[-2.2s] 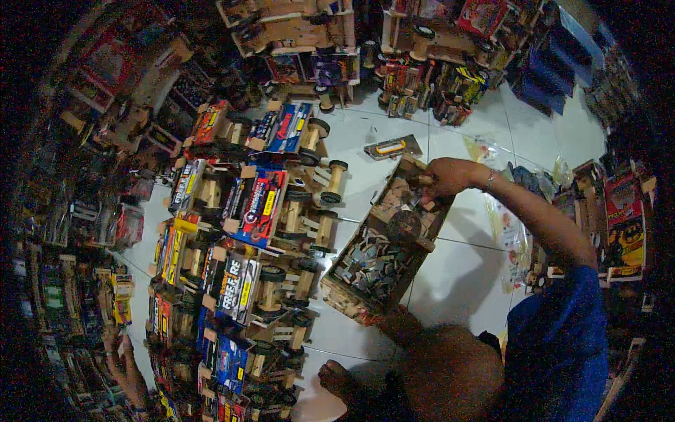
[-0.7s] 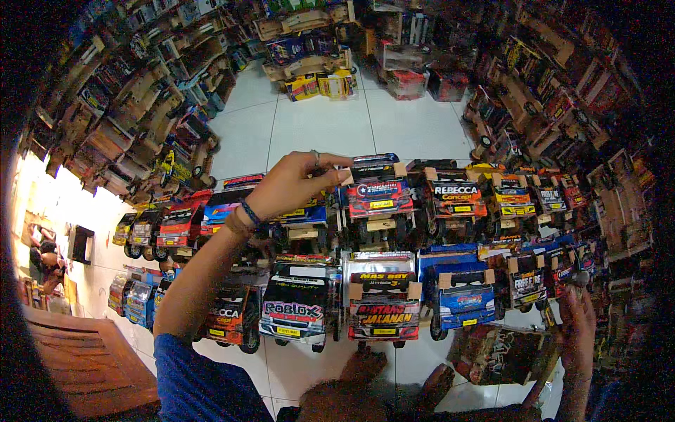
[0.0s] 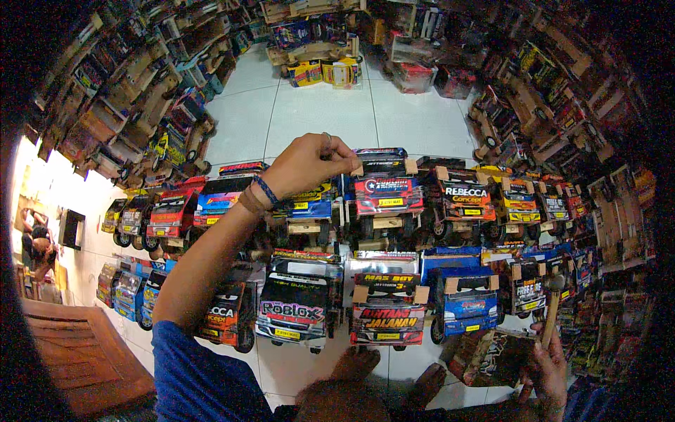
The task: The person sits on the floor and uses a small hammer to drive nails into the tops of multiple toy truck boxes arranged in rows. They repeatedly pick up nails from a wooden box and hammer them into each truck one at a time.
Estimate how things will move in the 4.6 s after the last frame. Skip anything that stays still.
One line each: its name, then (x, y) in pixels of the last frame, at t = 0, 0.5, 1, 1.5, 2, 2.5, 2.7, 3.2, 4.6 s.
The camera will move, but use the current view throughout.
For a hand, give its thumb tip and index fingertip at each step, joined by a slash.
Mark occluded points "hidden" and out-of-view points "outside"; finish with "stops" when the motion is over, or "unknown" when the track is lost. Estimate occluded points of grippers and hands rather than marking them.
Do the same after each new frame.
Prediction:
small hammer with wooden handle: (552, 311) (528, 205) (428, 177) (406, 178) (422, 154) (403, 181) (408, 167) (628, 282) (527, 367)
left hand: (355, 164)/(350, 163) (357, 165)/(351, 164) (357, 165)/(351, 165) (357, 165)/(351, 165) (357, 166)/(352, 164) (356, 165)/(354, 163) (354, 166)/(351, 164) (342, 148)/(339, 142) (478, 359)/(487, 344)
right hand: (538, 342)/(538, 324) (522, 260)/(525, 224) (457, 217)/(447, 173) (447, 224)/(427, 183) (451, 215)/(430, 169) (448, 223)/(421, 182) (445, 221)/(426, 177) (612, 276)/(616, 247) (525, 361)/(529, 352)

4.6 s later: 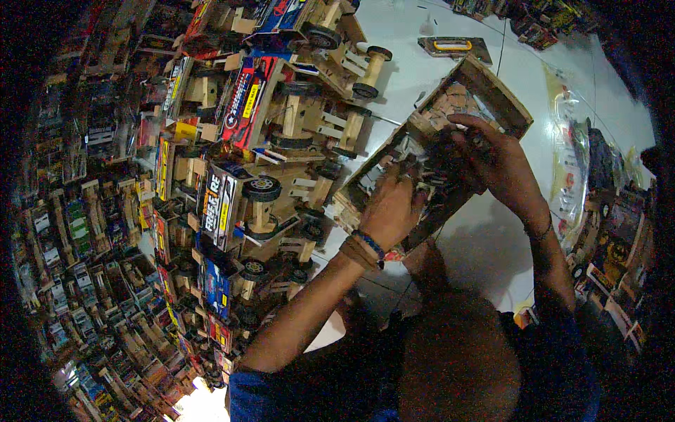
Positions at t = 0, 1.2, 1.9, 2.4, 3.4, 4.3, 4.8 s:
small hammer with wooden handle: (477, 142) (485, 144) (485, 145) (484, 144) (480, 156) (532, 119) (463, 9)
small tan wooden tab: hidden hidden hidden hidden hidden (158, 323) (165, 301)
left hand: (416, 197)/(410, 167) (439, 172)/(420, 139) (424, 170)/(417, 148) (424, 171)/(415, 154) (431, 181)/(426, 175) (158, 328)/(158, 314) (161, 305)/(163, 294)
right hand: (459, 142)/(452, 123) (465, 142)/(459, 129) (465, 138)/(460, 129) (465, 138)/(460, 128) (454, 155)/(447, 138) outside (464, 132)/(460, 62)

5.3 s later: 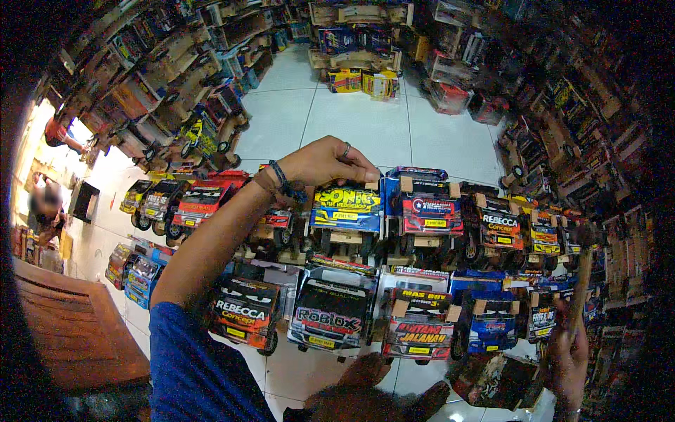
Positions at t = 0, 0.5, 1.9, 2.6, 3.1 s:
small hammer with wooden handle: (580, 285) (485, 241) (409, 201) (412, 194) (397, 206)
right hand: (561, 329)/(566, 307) (488, 295)/(490, 268) (440, 248)/(431, 203) (447, 250)/(433, 205) (440, 261)/(421, 214)

